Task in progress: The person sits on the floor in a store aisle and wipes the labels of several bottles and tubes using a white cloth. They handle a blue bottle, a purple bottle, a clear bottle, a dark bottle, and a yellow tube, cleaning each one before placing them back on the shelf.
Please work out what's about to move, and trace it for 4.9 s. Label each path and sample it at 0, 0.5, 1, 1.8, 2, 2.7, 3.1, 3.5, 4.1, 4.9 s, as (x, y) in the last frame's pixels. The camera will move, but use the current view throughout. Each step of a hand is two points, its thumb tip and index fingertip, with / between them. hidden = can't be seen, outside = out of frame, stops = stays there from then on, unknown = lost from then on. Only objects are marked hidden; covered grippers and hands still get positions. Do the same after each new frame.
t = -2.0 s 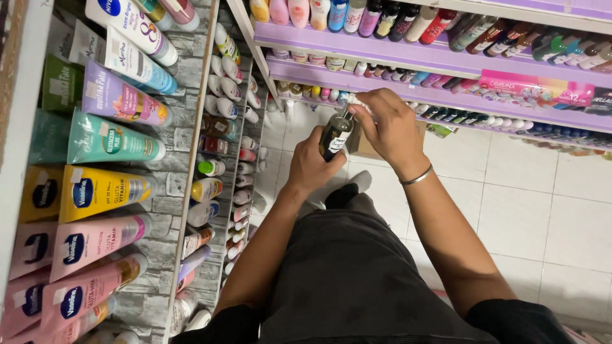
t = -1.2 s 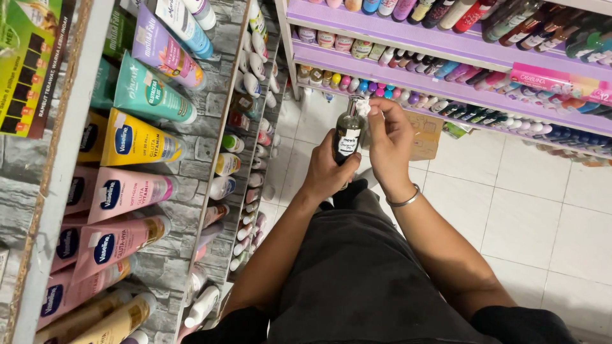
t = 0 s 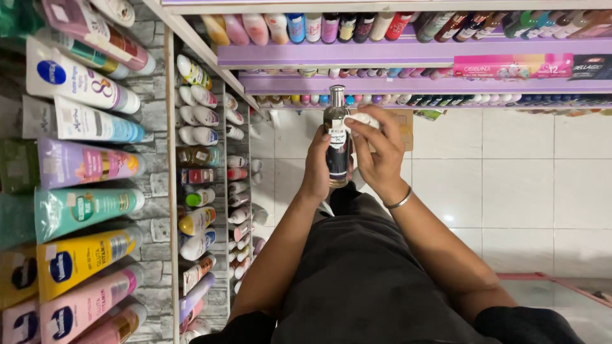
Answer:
dark glass perfume bottle with silver cap: (337, 139) (382, 81) (393, 56) (344, 20) (349, 42) (357, 61) (365, 60) (383, 64) (444, 86) (466, 113)
small crumpled white cloth: (361, 120) (407, 63) (388, 59) (362, 55) (355, 53) (368, 50) (365, 87) (367, 103) (439, 113) (471, 133)
left hand: (326, 134)/(341, 131) (389, 99)/(377, 82) (385, 46)/(390, 28) (313, 10)/(348, 2) (330, 26)/(361, 23) (350, 45)/(367, 31) (355, 47)/(380, 48) (372, 54)/(396, 53) (445, 75)/(455, 69) (472, 94)/(480, 96)
right hand: (353, 127)/(346, 119) (400, 61)/(402, 56) (406, 35)/(402, 27) (325, 71)/(318, 64) (349, 61)/(343, 51) (361, 56)/(370, 42) (352, 93)/(354, 83) (354, 103)/(356, 96) (427, 116)/(430, 111) (464, 138)/(468, 133)

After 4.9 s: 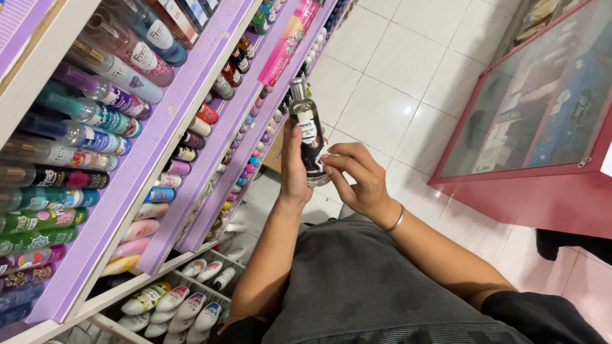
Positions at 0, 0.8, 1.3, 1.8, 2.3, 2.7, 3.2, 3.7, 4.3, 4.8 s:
dark glass perfume bottle with silver cap: (309, 135) (321, 145) (284, 166) (214, 200) (181, 232) (195, 230) (243, 215) (295, 235) (322, 272) (324, 271)
small crumpled white cloth: (324, 156) (328, 136) (286, 165) (231, 220) (207, 259) (198, 235) (239, 213) (287, 234) (320, 284) (319, 272)
left hand: (293, 127)/(303, 112) (308, 139)/(310, 119) (271, 159)/(267, 136) (194, 202)/(196, 176) (160, 238)/(159, 212) (167, 236)/(169, 206) (220, 220)/(220, 195) (277, 247)/(278, 227) (310, 290)/(305, 266) (311, 285)/(301, 264)
right hand: (325, 164)/(322, 158) (335, 139)/(332, 135) (291, 171)/(286, 168) (238, 224)/(228, 224) (208, 260)/(201, 260) (202, 235)/(196, 236) (243, 220)/(236, 226) (291, 246)/(285, 247) (322, 285)/(318, 288) (320, 279)/(314, 282)

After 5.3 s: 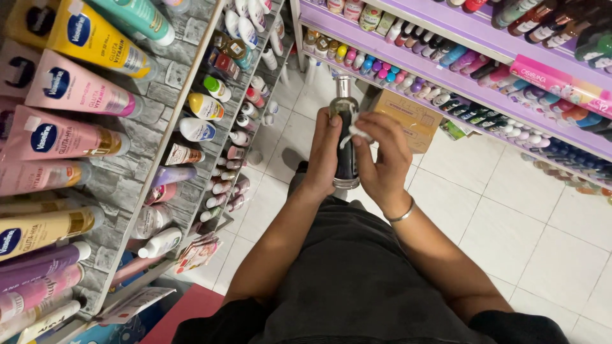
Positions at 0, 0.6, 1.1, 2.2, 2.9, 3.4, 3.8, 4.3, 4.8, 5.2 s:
dark glass perfume bottle with silver cap: (344, 135) (391, 91) (419, 27) (512, 29) hidden hidden hidden (491, 9) stops
small crumpled white cloth: (359, 132) (414, 103) (423, 81) (508, 48) (504, 44) (505, 45) (506, 42) (433, 61) (343, 85) (260, 141)
left hand: (334, 114)/(343, 111) (385, 69)/(389, 72) (417, 7)/outside (510, 44)/(509, 12) (500, 36)/(499, 19) (490, 41)/(478, 22) (500, 41)/(490, 20) (466, 59)/(471, 33) (351, 96)/(339, 87) (264, 144)/(249, 142)
right hand: (355, 134)/(355, 122) (407, 100)/(410, 90) (423, 83)/(424, 76) (495, 43)/(510, 31) (491, 37)/(507, 35) (500, 35)/(497, 51) (502, 35)/(495, 48) (484, 25)/(467, 21) (347, 96)/(330, 73) (267, 152)/(248, 141)

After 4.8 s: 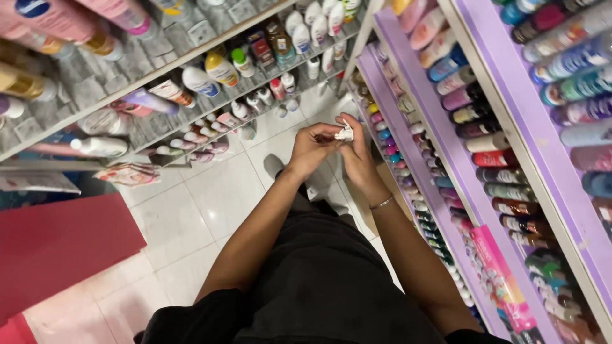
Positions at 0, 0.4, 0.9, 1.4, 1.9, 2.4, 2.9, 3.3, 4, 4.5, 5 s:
small crumpled white cloth: (344, 132) (240, 111) (139, 96) (156, 58) (181, 63) (172, 75) (195, 81) (187, 70) (103, 132) (73, 136) (62, 119)
yellow Vaseline tube: (174, 7) (174, 7) (174, 7) (174, 7) (174, 7) (180, 26) (185, 54) (190, 63) (186, 124) (177, 129) (178, 125)
left hand: (344, 145)/(341, 131) (243, 117)/(233, 104) (96, 105)/(89, 99) (117, 76)/(104, 58) (129, 65)/(104, 43) (155, 60)/(127, 40) (156, 51)/(129, 40) (165, 65)/(153, 68) (114, 158)/(113, 131) (94, 161)/(101, 132) (90, 146)/(100, 116)
right hand: (338, 142)/(342, 114) (236, 124)/(228, 102) (142, 105)/(135, 85) (156, 68)/(156, 46) (183, 72)/(178, 39) (182, 90)/(178, 31) (196, 93)/(189, 43) (188, 80)/(180, 66) (108, 138)/(101, 135) (78, 141)/(69, 139) (66, 124)/(58, 121)

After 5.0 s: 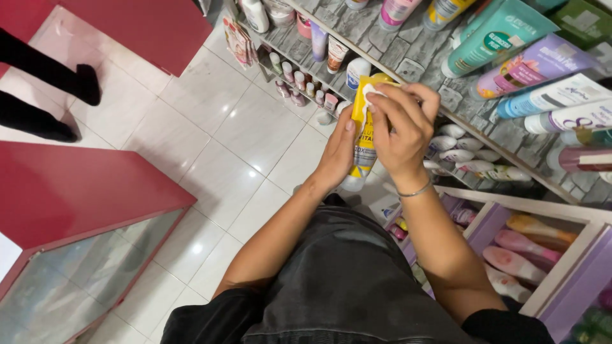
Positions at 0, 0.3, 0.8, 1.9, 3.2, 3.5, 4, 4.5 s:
small crumpled white cloth: (369, 95) (353, 136) (356, 140) (368, 125) (397, 137) (442, 119) (430, 135) (397, 155)
yellow Vaseline tube: (365, 130) (373, 115) (373, 114) (387, 122) (438, 114) (464, 128) (476, 135) (469, 128)
left hand: (349, 119)/(364, 99) (338, 116)/(358, 99) (333, 119)/(354, 105) (344, 124)/(365, 113) (386, 122)/(394, 111) (405, 129)/(418, 121) (413, 127)/(429, 121) (396, 112)/(425, 108)
right hand: (366, 99)/(366, 94) (349, 143)/(346, 140) (348, 148)/(351, 143) (362, 139)/(367, 120) (400, 144)/(397, 136) (443, 123)/(440, 112) (433, 138)/(429, 131) (396, 165)/(391, 159)

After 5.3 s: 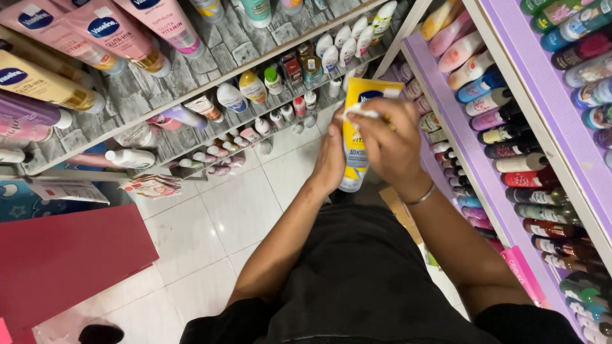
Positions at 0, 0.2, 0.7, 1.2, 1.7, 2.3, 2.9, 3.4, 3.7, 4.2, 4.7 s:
small crumpled white cloth: (360, 112) (342, 110) (339, 170) (329, 183) (333, 164) (327, 161) (324, 151) (336, 128) (354, 102) (326, 171) (343, 137)
yellow Vaseline tube: (361, 132) (354, 136) (346, 135) (328, 129) (326, 138) (322, 141) (322, 134) (335, 141) (340, 142) (326, 138) (356, 134)
left hand: (330, 123)/(353, 102) (321, 125)/(350, 101) (312, 130)/(336, 104) (289, 127)/(317, 109) (300, 129)/(307, 110) (304, 132)/(318, 116) (306, 127)/(315, 109) (322, 134)/(329, 113) (328, 137)/(336, 116) (308, 132)/(323, 112) (326, 118)/(342, 100)
right hand: (358, 120)/(348, 116) (345, 118)/(337, 113) (352, 172)/(339, 171) (339, 184)/(329, 182) (337, 165)/(330, 161) (331, 163)/(325, 158) (330, 150)/(322, 146) (341, 132)/(334, 127) (360, 105)/(353, 98) (335, 173)/(327, 170) (353, 138)/(344, 133)

